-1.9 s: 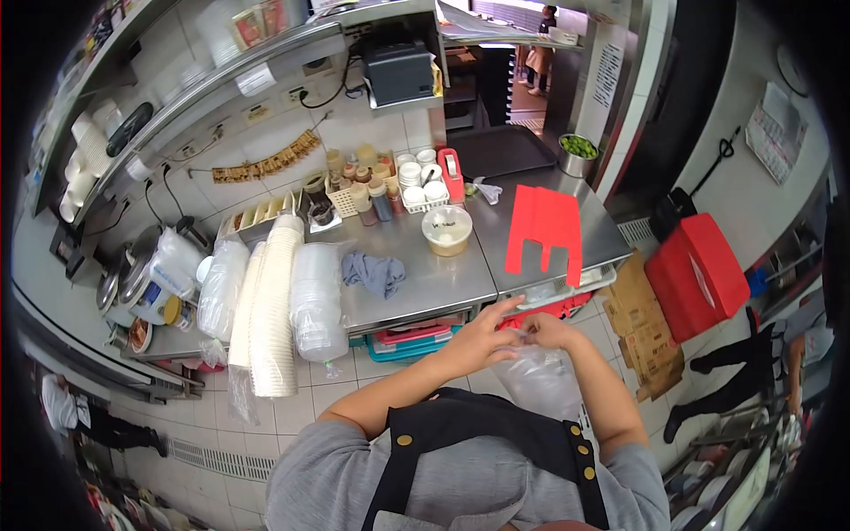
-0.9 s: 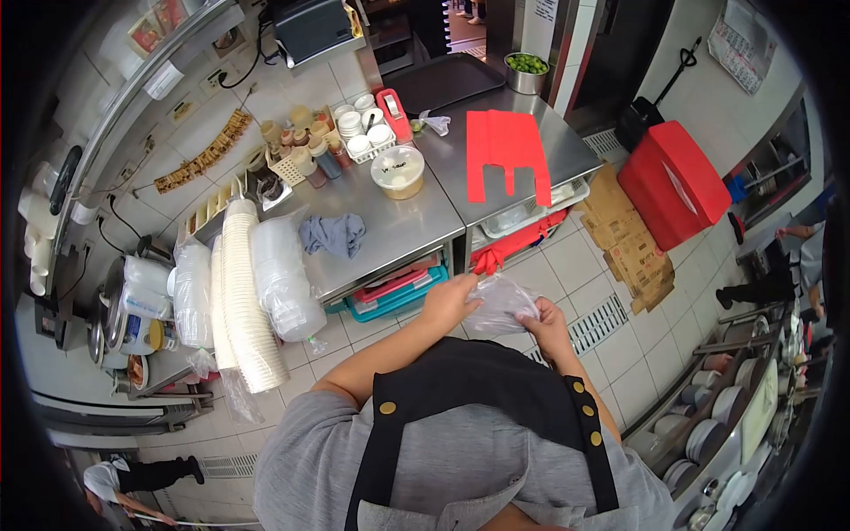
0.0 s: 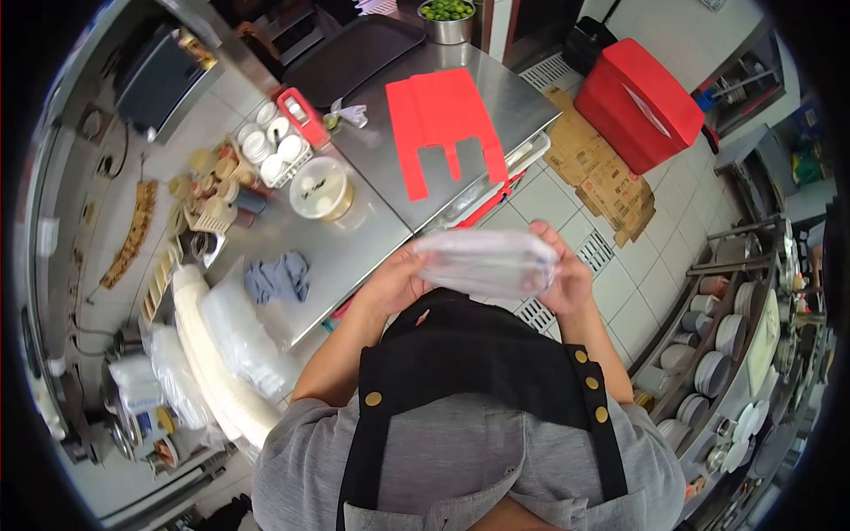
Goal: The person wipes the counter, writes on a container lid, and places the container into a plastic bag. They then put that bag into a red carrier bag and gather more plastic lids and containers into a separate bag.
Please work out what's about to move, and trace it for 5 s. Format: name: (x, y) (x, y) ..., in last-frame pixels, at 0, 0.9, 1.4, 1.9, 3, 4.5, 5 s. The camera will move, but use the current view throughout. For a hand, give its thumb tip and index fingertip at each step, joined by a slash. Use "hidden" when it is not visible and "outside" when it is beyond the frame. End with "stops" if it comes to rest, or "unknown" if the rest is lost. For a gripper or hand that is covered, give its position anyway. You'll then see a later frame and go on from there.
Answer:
clear plastic bag: (483, 262) (414, 148) (399, 156) (392, 145) (392, 154) (384, 127) (377, 110)
round lidded soup container: (321, 189) (321, 189) (321, 189) (317, 188) (390, 153) (388, 130) (382, 114)
left hand: (427, 251)/(443, 243) (379, 167)/(384, 142) (310, 213)/(281, 209) (321, 211)/(298, 205) (372, 178)/(357, 176) (375, 163)/(355, 150) (371, 129)/(361, 116)
right hand: (545, 267)/(531, 235) (452, 146)/(426, 133) (431, 143)/(411, 133) (427, 137)/(403, 122) (420, 139)/(416, 124) (418, 103)/(399, 89) (411, 106)/(404, 104)

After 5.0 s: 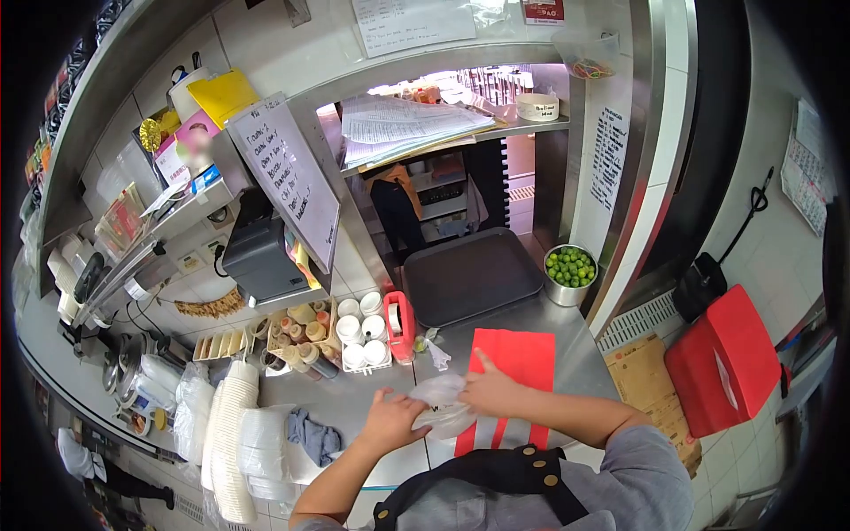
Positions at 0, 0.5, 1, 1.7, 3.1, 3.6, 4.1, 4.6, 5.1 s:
left hand: (426, 422)/(424, 407) (415, 417)/(415, 412) (412, 425)/(406, 422) (394, 411)/(401, 399) (448, 397)/(443, 392) (446, 400)/(450, 401) (431, 400)/(438, 393) (418, 399)/(423, 400) (439, 400)/(435, 404)
right hand: (474, 407)/(470, 401) (466, 422)/(459, 418) (470, 377)/(481, 379) (461, 412)/(465, 369) (450, 400)/(449, 377) (451, 403)/(449, 381) (451, 401)/(452, 395) (460, 397)/(464, 397) (449, 396)/(456, 401)

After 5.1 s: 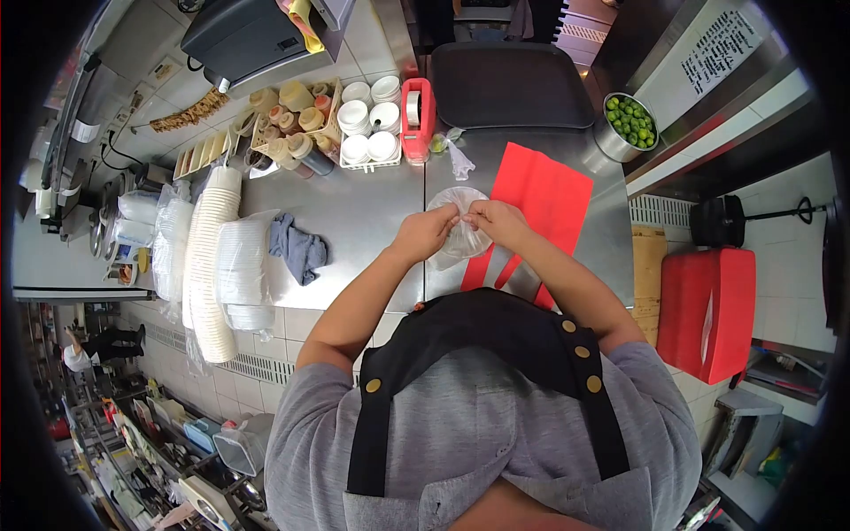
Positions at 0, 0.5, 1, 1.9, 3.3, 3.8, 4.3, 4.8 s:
red carrier bag: (542, 202) (542, 202) (542, 202) (542, 202) (589, 232) (570, 232) (554, 272) (545, 267)
blue-grey wiping cloth: (297, 247) (297, 247) (297, 247) (297, 247) (393, 235) (340, 245) stops
left hand: (456, 220)/(449, 223) (452, 232)/(455, 226) (465, 215)/(464, 208) (451, 209)/(453, 206) (396, 262)/(393, 243) (541, 244)/(541, 226) (551, 284)/(550, 281) (535, 294)/(530, 276)
right hand: (468, 217)/(474, 224) (472, 222)/(474, 209) (471, 224)/(479, 205) (463, 237)/(462, 232) (583, 249)/(587, 252) (590, 240)/(584, 255) (573, 287)/(582, 275) (548, 310)/(555, 299)

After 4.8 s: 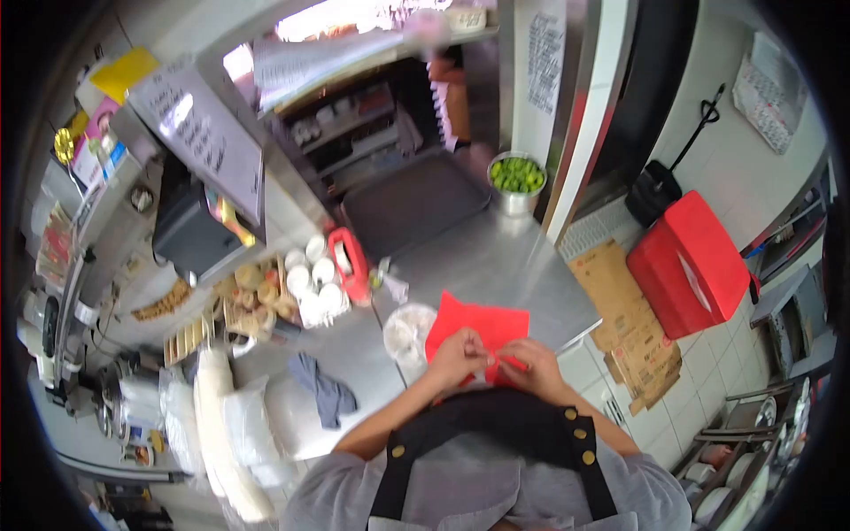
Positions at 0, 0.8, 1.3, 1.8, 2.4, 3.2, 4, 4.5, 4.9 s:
red carrier bag: (478, 335) (487, 358) (478, 360) (479, 361) (477, 362) (477, 361) (477, 363) (487, 360) (522, 340)
left hand: (491, 359)/(480, 348) (490, 343)/(485, 333) (481, 328)/(481, 331) (480, 327)/(485, 334) (474, 327)/(482, 333) (477, 328)/(484, 334) (478, 332)/(484, 337) (487, 344)/(480, 340) (464, 382)/(462, 374)
right hand: (504, 365)/(502, 354) (497, 345)/(500, 347) (492, 348)/(490, 344) (493, 345)/(485, 344) (489, 357)/(486, 350) (489, 357)/(493, 346) (486, 364)/(491, 349) (500, 341)/(508, 329) (565, 285)/(564, 281)

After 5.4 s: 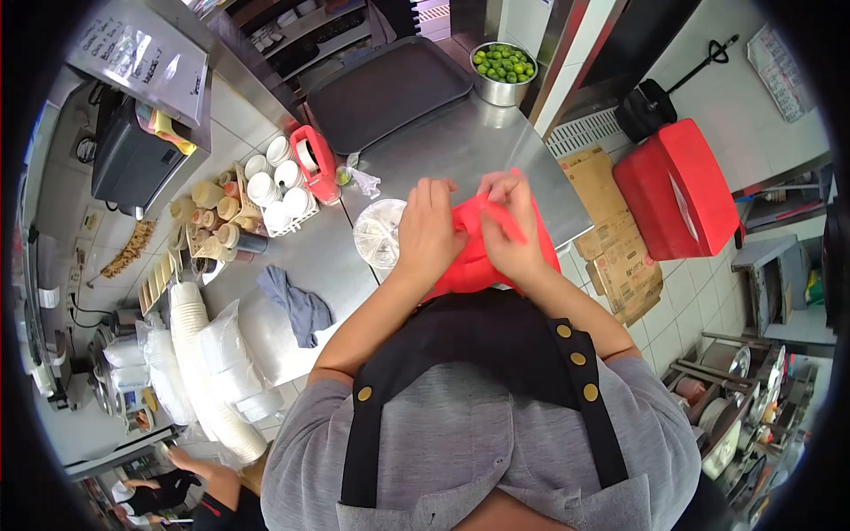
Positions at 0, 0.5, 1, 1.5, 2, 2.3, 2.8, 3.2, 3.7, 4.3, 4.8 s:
clear plastic bag: (380, 232) (380, 232) (380, 232) (380, 232) (380, 232) (391, 221) (379, 227) (403, 203) (477, 237) (437, 228) (434, 227)
round lidded soup container: (380, 232) (380, 232) (380, 232) (380, 232) (380, 232) (391, 221) (379, 227) (403, 203) (477, 235) (437, 228) (434, 227)
red carrier bag: (485, 246) (501, 249) (469, 253) (475, 228) (469, 242) (471, 248) (470, 246) (459, 245) (456, 238) stops
left hand: (457, 211)/(452, 198) (452, 276)/(443, 267) (384, 234)/(406, 228) (466, 225)/(471, 206) (499, 248)/(496, 227) (395, 230)/(381, 220) (378, 220)/(371, 216) (401, 193)/(394, 187) (479, 218)/(471, 216) (442, 227)/(439, 225) (365, 169)/(351, 160)
right hand: (475, 209)/(493, 192) (545, 222)/(539, 208) (552, 227)/(544, 218) (541, 225)/(526, 182) (526, 228)/(508, 193) (535, 231)/(516, 199) (531, 234)/(517, 201) (509, 228)/(506, 194) (501, 224)/(490, 186) (518, 213)/(502, 170) (519, 225)/(496, 201)

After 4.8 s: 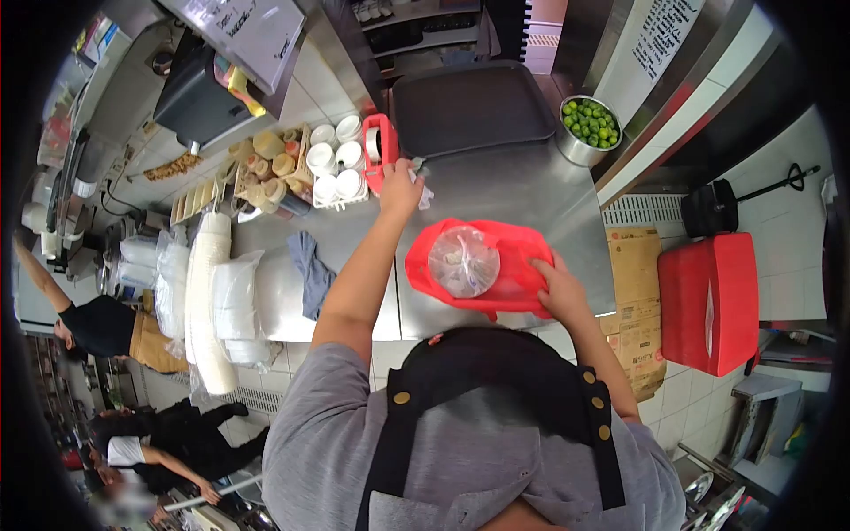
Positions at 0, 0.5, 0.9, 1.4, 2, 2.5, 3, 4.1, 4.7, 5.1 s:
red carrier bag: (485, 267) (488, 275) (499, 264) (491, 253) (491, 253) (491, 253) (491, 253) (480, 247) (474, 269) (456, 313)
small knotted condiment bag: (422, 191) (425, 197) (447, 206) (486, 224) (493, 230) stops
small clear packet with white contents: hidden hidden hidden hidden hidden hidden (506, 293) (456, 221) (444, 257) (431, 296)
left hand: (423, 180)/(413, 167) (432, 189)/(438, 182) (503, 241)/(506, 242) (495, 263)/(504, 250) (448, 332)/(450, 323) (462, 332)/(466, 323) (506, 308)/(516, 283) (430, 239)/(432, 232) (414, 287)/(396, 265) (400, 440)/(386, 432)
right hand: (545, 290)/(533, 259) (538, 278)/(533, 253) (536, 245)/(531, 218) (552, 338)/(554, 334) (544, 303)/(543, 293) (546, 317)/(542, 305) (499, 300)/(513, 254) (480, 193)/(461, 192) (448, 255)/(438, 231) (382, 351)/(363, 329)

